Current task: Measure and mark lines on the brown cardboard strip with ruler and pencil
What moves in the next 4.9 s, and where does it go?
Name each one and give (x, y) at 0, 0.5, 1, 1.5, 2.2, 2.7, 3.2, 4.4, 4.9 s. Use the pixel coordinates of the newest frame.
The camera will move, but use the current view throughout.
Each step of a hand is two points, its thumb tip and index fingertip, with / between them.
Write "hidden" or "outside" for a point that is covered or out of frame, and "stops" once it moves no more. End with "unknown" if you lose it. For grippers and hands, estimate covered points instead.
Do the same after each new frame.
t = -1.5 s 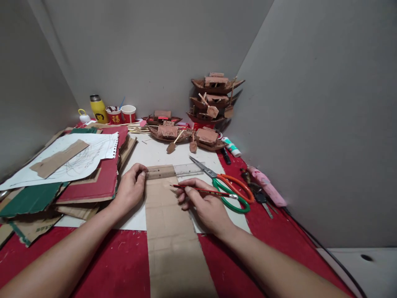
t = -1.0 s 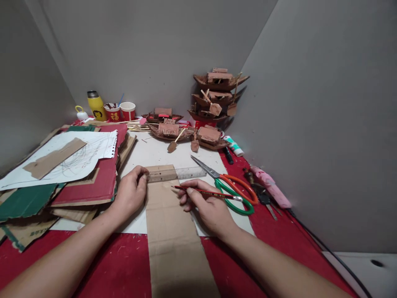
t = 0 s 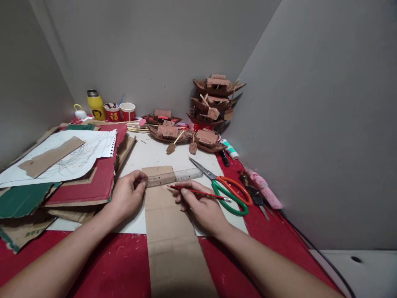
clear plastic ruler: (174, 176) (173, 178) (174, 177) (173, 177) (173, 177) (170, 164) (200, 173) (165, 184) (166, 168)
red pencil: (198, 192) (188, 188) (187, 188) (186, 188) (188, 187) (207, 186) (218, 183) (213, 194) (198, 203)
left hand: (146, 183)/(148, 184) (145, 182)/(149, 183) (146, 182)/(149, 183) (145, 182)/(149, 183) (145, 181)/(149, 183) (153, 181)/(149, 180) (174, 217)/(176, 210) (174, 202)/(160, 204) (189, 189)/(171, 187)
right hand: (180, 188)/(175, 188) (171, 186)/(167, 187) (171, 187)/(166, 187) (171, 187)/(167, 187) (171, 186)/(168, 188) (193, 172)/(184, 172) (195, 169)/(192, 174) (196, 187)/(188, 181) (179, 209)/(179, 182)

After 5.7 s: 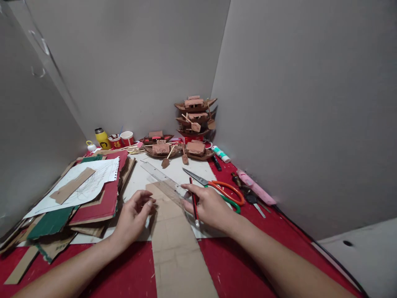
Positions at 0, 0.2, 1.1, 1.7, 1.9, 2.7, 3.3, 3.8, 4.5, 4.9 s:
clear plastic ruler: (167, 185) (171, 182) (166, 174) (164, 198) (163, 200) (161, 187) (171, 169) (159, 174) (158, 171) (156, 170)
red pencil: (194, 200) (199, 199) (201, 191) (198, 202) (197, 203) (206, 192) (207, 185) (208, 189) (208, 185) (208, 184)
left hand: (153, 201)/(152, 198) (150, 208)/(154, 201) (166, 235)/(164, 206) (160, 217)/(160, 201) (165, 207)/(165, 195) (158, 193)/(158, 179) (180, 278)/(179, 227) (159, 195)/(157, 193) (166, 170)/(165, 171) (161, 171)/(162, 172)
right hand: (183, 200)/(178, 187) (185, 198)/(180, 187) (188, 193)/(183, 181) (189, 208)/(178, 194) (188, 211)/(177, 194) (188, 191)/(192, 196) (189, 181)/(195, 185) (189, 187)/(189, 189) (191, 182)/(188, 183) (193, 177)/(189, 182)

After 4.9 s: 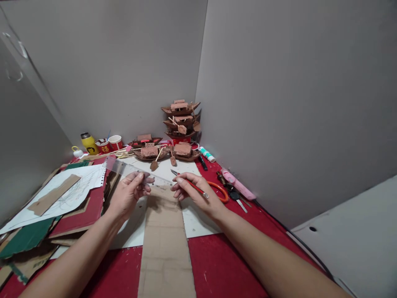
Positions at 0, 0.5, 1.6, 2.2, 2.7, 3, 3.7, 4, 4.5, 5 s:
clear plastic ruler: (141, 174) (145, 176) (151, 221) (176, 193) (183, 187) (181, 189) (180, 188) (176, 199) (176, 199) (165, 226)
red pencil: (192, 185) (197, 184) (202, 185) (233, 172) (241, 172) (239, 173) (236, 175) (229, 188) (211, 196) (212, 192)
left hand: (146, 174)/(148, 175) (142, 176)/(144, 176) (163, 198)/(165, 205) (161, 200)/(168, 210) (162, 207)/(166, 207) (156, 208)/(168, 203) (158, 206)/(168, 206) (164, 203)/(159, 219) (166, 208)/(168, 221) (170, 229)/(175, 232)
right hand: (177, 179)/(174, 183) (177, 179)/(177, 185) (182, 177)/(177, 184) (207, 160)/(210, 166) (221, 157)/(220, 165) (221, 156)/(217, 164) (216, 157)/(214, 166) (206, 166)/(201, 174) (187, 182)/(183, 188) (196, 176)/(180, 184)

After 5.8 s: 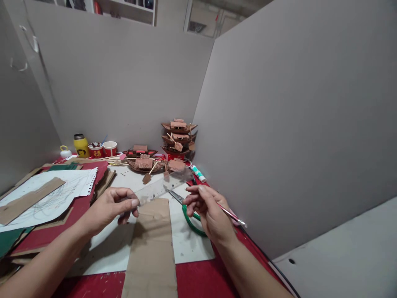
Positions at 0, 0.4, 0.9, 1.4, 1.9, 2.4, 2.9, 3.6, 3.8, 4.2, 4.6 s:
clear plastic ruler: (159, 189) (172, 205) (173, 207) (164, 207) (137, 194) (132, 205) (128, 199) (131, 210) (131, 209) stops
red pencil: (218, 205) (226, 212) (227, 216) (213, 214) (182, 209) (168, 220) (165, 227) (172, 231) (176, 213) (184, 205) (181, 218)
long brown cardboard strip: (152, 263) (152, 263) (152, 263) (152, 263) (152, 263) (152, 263) (158, 267) (166, 270) (164, 260) stops
left hand: (140, 201)/(135, 210) (147, 214)/(140, 225) (143, 213)/(144, 219) (145, 213)/(143, 215) (139, 200)/(137, 204) (133, 206)/(136, 205) (131, 202)/(133, 195) (137, 210)/(139, 208) (137, 208)/(139, 208) (136, 205)/(136, 203) (137, 206)/(136, 205)
right hand: (198, 186)/(188, 189) (209, 190)/(199, 205) (206, 194)/(197, 214) (194, 193)/(187, 210) (168, 204)/(168, 205) (157, 227)/(161, 203) (154, 236)/(151, 210) (164, 240)/(159, 215) (165, 208)/(161, 199) (178, 192)/(166, 194) (166, 207)/(163, 206)

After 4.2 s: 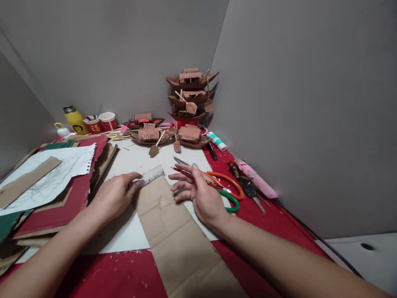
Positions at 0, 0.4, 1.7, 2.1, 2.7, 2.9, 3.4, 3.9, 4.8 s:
red pencil: (200, 180) (195, 196) (201, 191) (200, 192) (200, 189) (201, 188) (203, 183) (194, 165) (192, 170)
left hand: (139, 183)/(141, 180) (140, 184)/(141, 182) (141, 183)/(145, 173) stops
right hand: (191, 164)/(175, 168) (175, 183)/(172, 182) (182, 176)/(176, 174) (182, 176)/(174, 175) (185, 174)/(175, 174) (186, 174)/(176, 175) (179, 174)/(176, 174) (173, 163)/(175, 169) (170, 170)/(174, 175)

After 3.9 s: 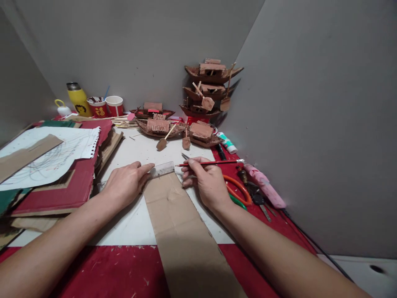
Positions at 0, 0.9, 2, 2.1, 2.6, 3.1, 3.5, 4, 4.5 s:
clear plastic ruler: (141, 175) (141, 176) (141, 176) (140, 176) (141, 176) (140, 176) (141, 176) (141, 176) (141, 159)
red pencil: (210, 163) (206, 168) (198, 170) (197, 170) (193, 170) (191, 171) (191, 170) (192, 171) (216, 170)
left hand: (148, 174)/(152, 167) (148, 174)/(152, 167) (148, 175)/(152, 168) (148, 175)/(151, 168) (148, 176)/(152, 168) (147, 175)/(152, 168) (148, 175)/(152, 168) (148, 175)/(152, 168) (140, 160)/(144, 148)
right hand: (186, 158)/(186, 164) (182, 165)/(184, 170) (171, 172)/(175, 177) (171, 171)/(175, 176) (170, 171)/(172, 177) (170, 172)/(171, 178) (170, 172)/(172, 178) (170, 172)/(172, 178) (186, 163)/(186, 168)

